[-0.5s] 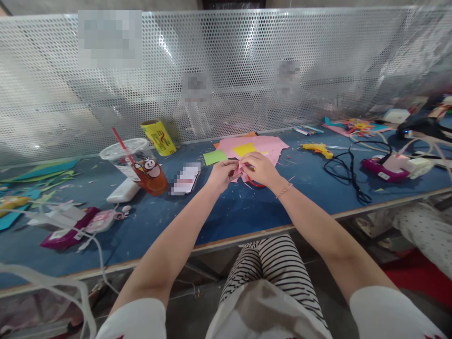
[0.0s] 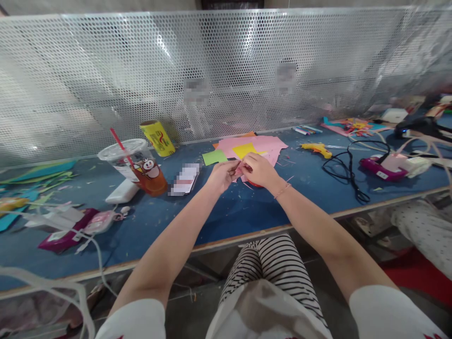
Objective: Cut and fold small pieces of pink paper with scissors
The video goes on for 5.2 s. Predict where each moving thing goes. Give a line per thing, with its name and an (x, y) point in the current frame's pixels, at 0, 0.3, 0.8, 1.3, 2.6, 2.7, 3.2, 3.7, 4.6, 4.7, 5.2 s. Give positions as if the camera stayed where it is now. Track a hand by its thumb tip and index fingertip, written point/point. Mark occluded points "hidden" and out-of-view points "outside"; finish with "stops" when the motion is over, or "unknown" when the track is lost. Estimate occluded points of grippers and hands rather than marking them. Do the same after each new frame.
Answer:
left hand: (239, 164)/(241, 162) (239, 166)/(239, 161) (232, 165)/(233, 160) (237, 163)/(230, 164) (240, 165)/(236, 158) (240, 167)/(239, 156) (239, 164)/(240, 155) (235, 165)/(238, 159) (236, 167)/(236, 162) stops
right hand: (243, 167)/(243, 168) (242, 167)/(239, 165) (245, 167)/(232, 161) (240, 164)/(239, 161) (241, 163)/(244, 159) (244, 161)/(247, 158) (245, 159)/(246, 158) (243, 165)/(246, 163) stops

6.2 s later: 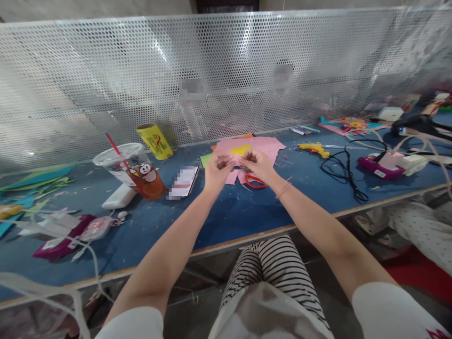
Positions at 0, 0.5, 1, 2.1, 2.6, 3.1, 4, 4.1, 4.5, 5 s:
left hand: (236, 163)/(231, 157) (238, 165)/(236, 162) (241, 169)/(238, 167) (237, 165)/(233, 172) (238, 164)/(236, 167) (238, 169)/(233, 170) (240, 168)/(238, 175) (239, 166)/(239, 174) (235, 164)/(235, 164) (233, 164)/(232, 166)
right hand: (240, 162)/(245, 159) (239, 163)/(240, 163) (242, 164)/(241, 165) (241, 167)/(243, 171) (240, 164)/(245, 168) (242, 162)/(246, 166) (240, 166)/(240, 168) (241, 166)/(240, 166) (241, 165)/(235, 160) (241, 167)/(233, 160)

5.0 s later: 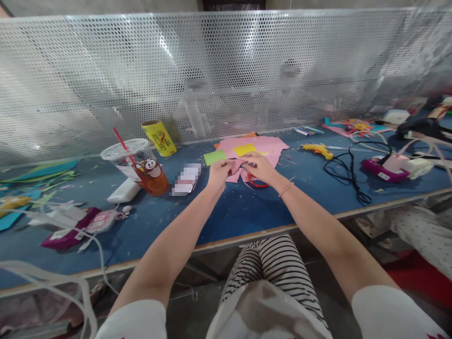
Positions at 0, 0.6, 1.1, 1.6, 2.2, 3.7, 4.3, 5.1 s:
right hand: (244, 166)/(237, 159) (245, 163)/(240, 162) (245, 167)/(238, 167) (246, 169)/(240, 172) (249, 166)/(240, 161) (243, 167)/(243, 169) (243, 166)/(237, 155) (245, 164)/(238, 163)

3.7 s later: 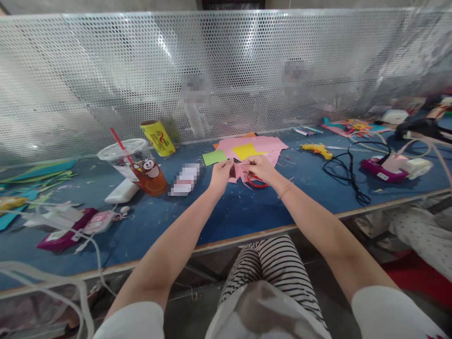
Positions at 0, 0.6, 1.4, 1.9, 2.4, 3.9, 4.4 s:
small folded pink paper: (239, 169) (231, 162) (234, 160) (240, 163) (243, 161) stops
left hand: (237, 160)/(237, 169) (230, 159)/(228, 165) (236, 161)/(234, 160) (240, 163)/(237, 162) (245, 166)/(243, 163) (244, 165)/(243, 166) (246, 166)/(243, 167)
right hand: (242, 167)/(242, 169) (242, 166)/(236, 155) (244, 164)/(237, 163) (244, 163)/(242, 164) (247, 157)/(248, 159) stops

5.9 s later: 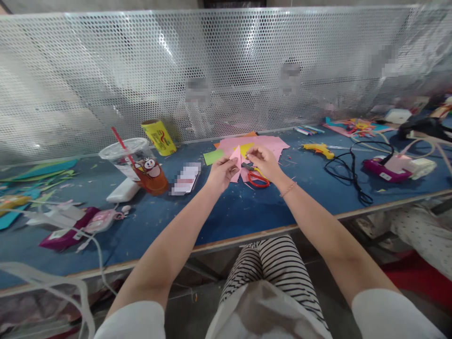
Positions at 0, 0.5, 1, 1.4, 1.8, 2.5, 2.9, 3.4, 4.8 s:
left hand: (238, 160)/(234, 158) (240, 162)/(237, 160) (240, 164)/(238, 162) (241, 164)/(240, 162) (241, 164)/(240, 162) (234, 164)/(237, 165) (233, 164)/(238, 166) (236, 164)/(238, 164) (240, 166)/(243, 166)
right hand: (248, 156)/(247, 155) (245, 160)/(245, 161) (244, 162)/(243, 162) (244, 162)/(244, 163) (244, 162)/(244, 163) (244, 164)/(237, 163) (245, 164)/(237, 162) (245, 163)/(238, 162) (247, 164)/(243, 161)

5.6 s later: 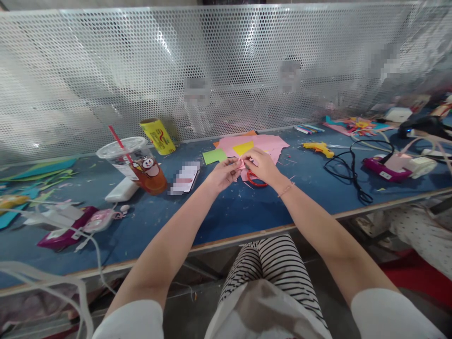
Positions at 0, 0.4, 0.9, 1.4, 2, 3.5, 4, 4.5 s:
small folded pink paper: (241, 165) (239, 162) (238, 160) (240, 162) (241, 164) (234, 155) (235, 155) (238, 155)
left hand: (241, 163)/(238, 161) (240, 162)/(237, 158) (238, 160)/(236, 158) (238, 162)/(237, 159) (240, 165)/(240, 162) (237, 159)/(229, 151) (240, 160)/(237, 156) (242, 163)/(236, 149)

